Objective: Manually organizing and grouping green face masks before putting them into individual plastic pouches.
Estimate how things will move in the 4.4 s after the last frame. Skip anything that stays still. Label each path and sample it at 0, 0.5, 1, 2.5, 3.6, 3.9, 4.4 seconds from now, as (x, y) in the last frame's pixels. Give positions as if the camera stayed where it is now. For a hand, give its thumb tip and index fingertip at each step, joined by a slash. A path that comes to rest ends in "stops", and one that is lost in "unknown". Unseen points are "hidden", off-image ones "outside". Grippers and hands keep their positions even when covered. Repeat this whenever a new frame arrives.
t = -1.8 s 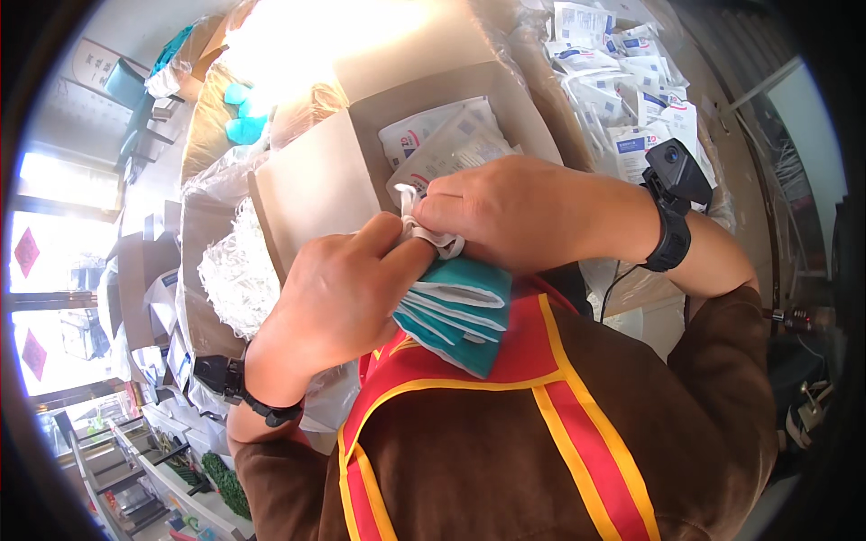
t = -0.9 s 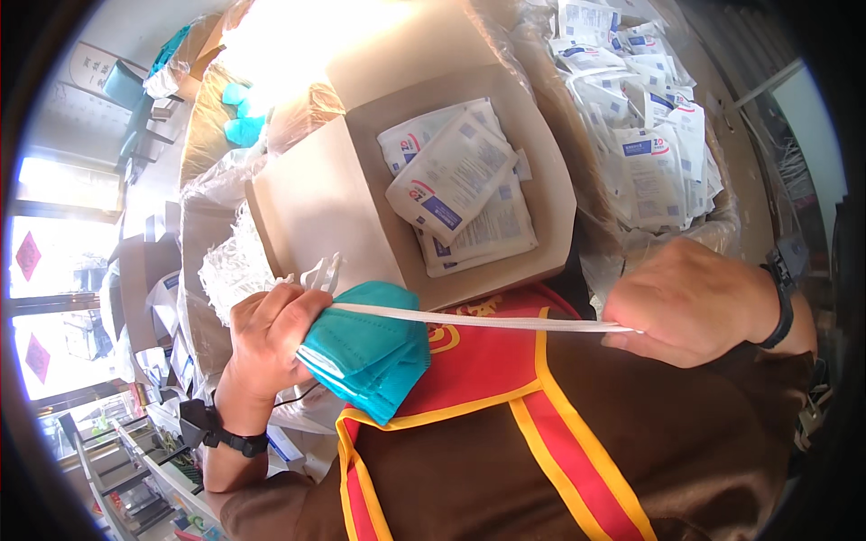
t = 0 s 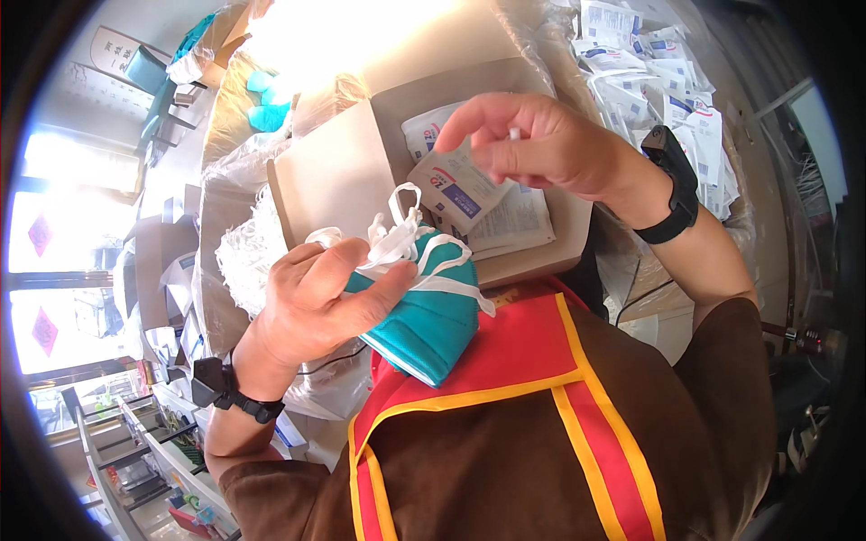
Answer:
bunch of teal face masks with white straps: (419, 308) (430, 308) (437, 311) (459, 325) (267, 270) (386, 280) (426, 311)
left hand: (373, 296)/(406, 271) (380, 296)/(415, 276) (388, 291)/(423, 270) (408, 293)/(446, 283) (255, 267)/(242, 241) (342, 285)/(367, 253) (384, 301)/(421, 293)
right hand: (477, 162)/(460, 162) (485, 171)/(457, 146) (457, 245)/(451, 229) (461, 254)/(433, 240) (673, 179)/(678, 192) (616, 135)/(614, 160) (441, 259)/(404, 234)

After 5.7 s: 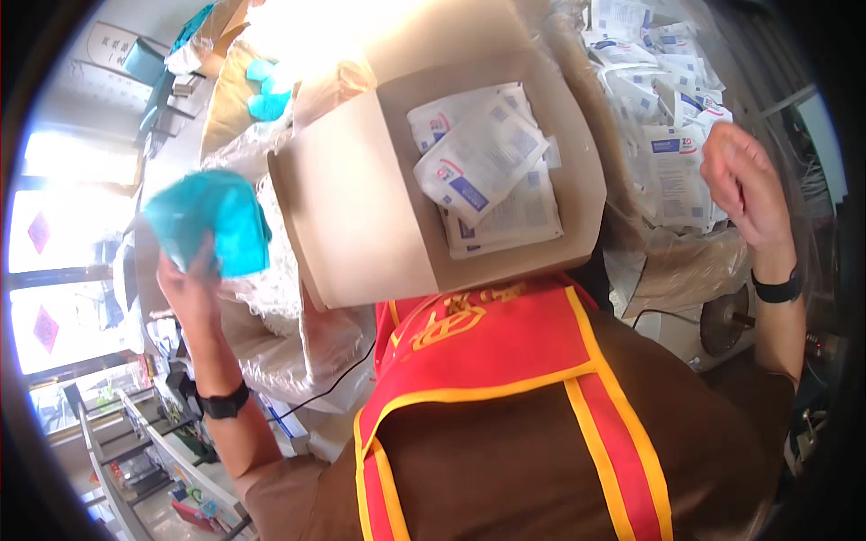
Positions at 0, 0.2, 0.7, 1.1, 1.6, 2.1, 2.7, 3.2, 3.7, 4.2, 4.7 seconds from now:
bunch of teal face masks with white straps: (211, 220) (187, 201) (190, 190) (177, 140) (177, 118) (172, 108) (173, 105) (467, 329) (356, 291) (274, 243) (403, 326)
left hand: (206, 229)/(199, 210) (201, 222)/(198, 192) (231, 166)/(304, 148) (193, 153)/(230, 99) (179, 152)/(224, 92) (187, 131)/(266, 88) (190, 136)/(250, 105) (429, 297)/(431, 223) (316, 291)/(293, 256) (246, 261)/(236, 236) (355, 312)/(368, 304)
right hand: (715, 162)/(712, 183) (652, 163)/(636, 190) (409, 202)/(423, 254) (423, 277)/(433, 313) (418, 295)/(416, 304) (421, 242)/(397, 238) (429, 261)/(426, 282) (515, 245)/(527, 249) (663, 321)/(671, 311) (671, 278)/(674, 299) (576, 190)/(577, 231)

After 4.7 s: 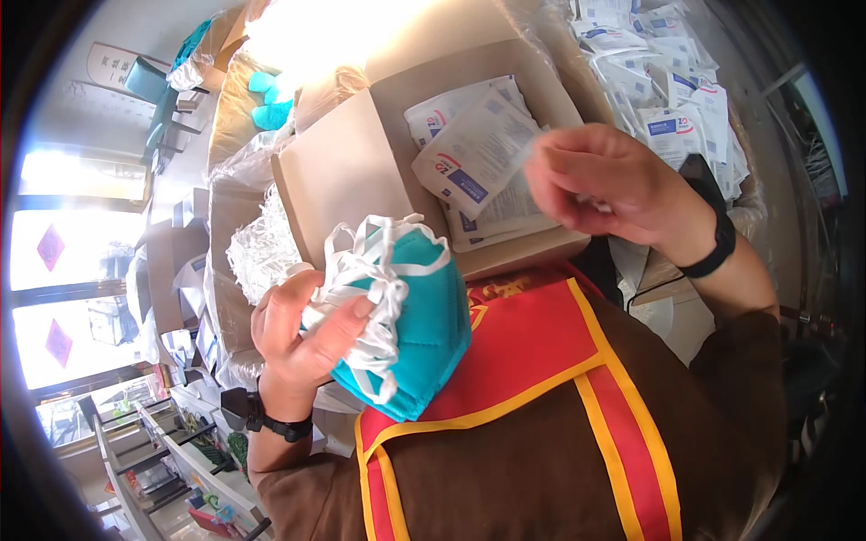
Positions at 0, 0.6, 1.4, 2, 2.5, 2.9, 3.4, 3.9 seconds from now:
bunch of teal face masks with white straps: (401, 318) (394, 293) (388, 314) (433, 332) (291, 257) (172, 312) (191, 251) (194, 209)
left hand: (355, 308)/(363, 296) (359, 287)/(353, 250) (331, 308)/(343, 300) (371, 321)/(397, 325) (257, 278)/(247, 252) (174, 282)/(181, 264) (211, 236)/(224, 172) (218, 218)/(234, 162)
right hand: (552, 165)/(561, 208) (502, 284)/(516, 261) (561, 120)/(558, 163) (437, 242)/(437, 226) (682, 235)/(692, 232) (573, 117)/(577, 181) (367, 264)/(361, 272) (369, 267)/(387, 268)

